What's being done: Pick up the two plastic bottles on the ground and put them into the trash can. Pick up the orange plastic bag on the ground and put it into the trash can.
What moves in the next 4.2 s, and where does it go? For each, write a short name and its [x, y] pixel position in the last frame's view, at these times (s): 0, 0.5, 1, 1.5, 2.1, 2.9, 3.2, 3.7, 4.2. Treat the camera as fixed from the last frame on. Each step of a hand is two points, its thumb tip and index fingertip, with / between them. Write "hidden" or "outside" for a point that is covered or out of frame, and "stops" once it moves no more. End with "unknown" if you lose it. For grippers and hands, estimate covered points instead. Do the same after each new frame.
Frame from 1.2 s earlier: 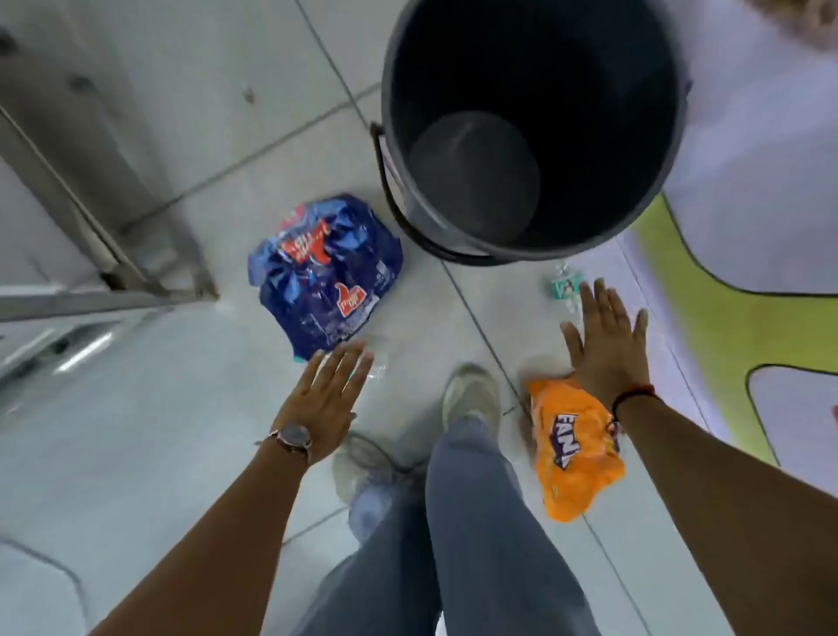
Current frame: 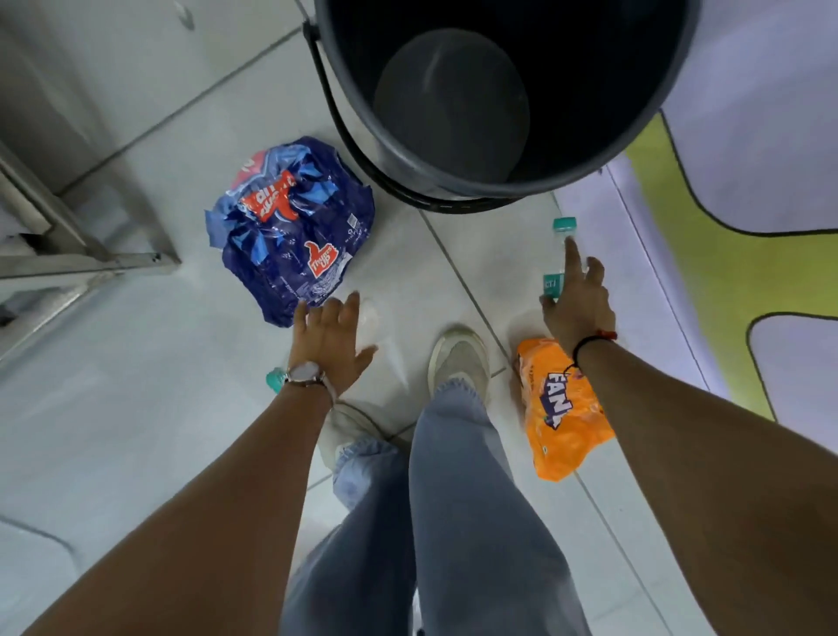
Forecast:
clear plastic bottle with green cap: [327, 359] [364, 96] [413, 65] [474, 86] stops
clear plastic bottle with green cap: [560, 273] [739, 221] [612, 19] [563, 7] [430, 121] stops
orange Fanta plastic bag: [563, 407] [563, 407] [563, 407] [563, 407] [563, 407] [564, 386] [501, 360] [273, 281] [267, 212]
left hand: [373, 342]/[350, 287] outside outside [420, 107]/outside [496, 366]/[535, 283] [530, 390]/[548, 378] [455, 377]/[466, 355] [246, 357]/[259, 307] [264, 280]/[275, 238]
right hand: [550, 295]/[575, 239] [678, 255]/[788, 180] [599, 23]/outside [603, 75]/outside [606, 429]/[647, 401] [544, 444]/[547, 407] [518, 426]/[508, 383] [338, 341]/[325, 311] [323, 224]/[312, 205]

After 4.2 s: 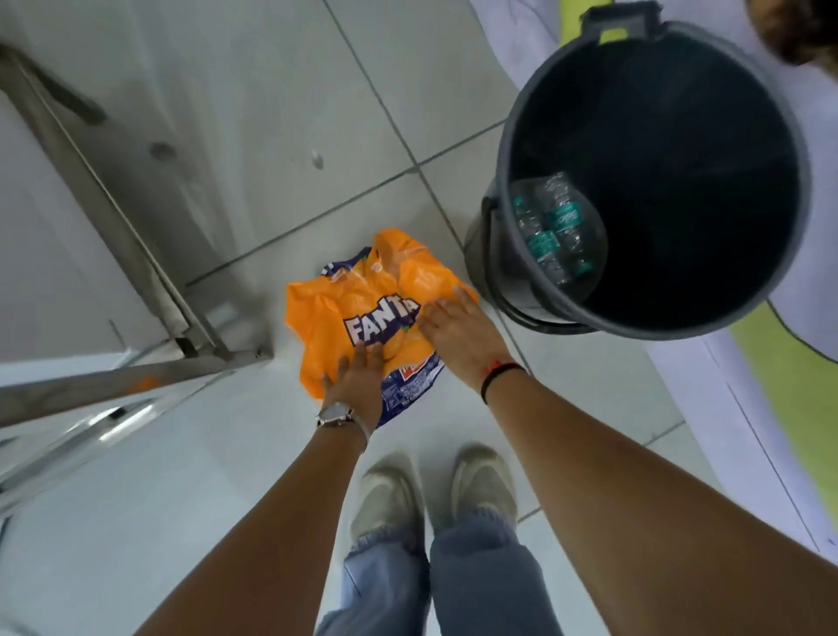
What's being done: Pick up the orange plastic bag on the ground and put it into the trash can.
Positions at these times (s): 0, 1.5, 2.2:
orange Fanta plastic bag: [377, 312] outside [595, 189]
blue Thums Up plastic bag: [409, 380] [574, 105] [575, 273]
left hand: [362, 377]/[375, 335] [428, 97]/outside [561, 243]/[564, 196]
right hand: [432, 328]/[418, 308] [681, 64]/outside [610, 264]/[589, 244]

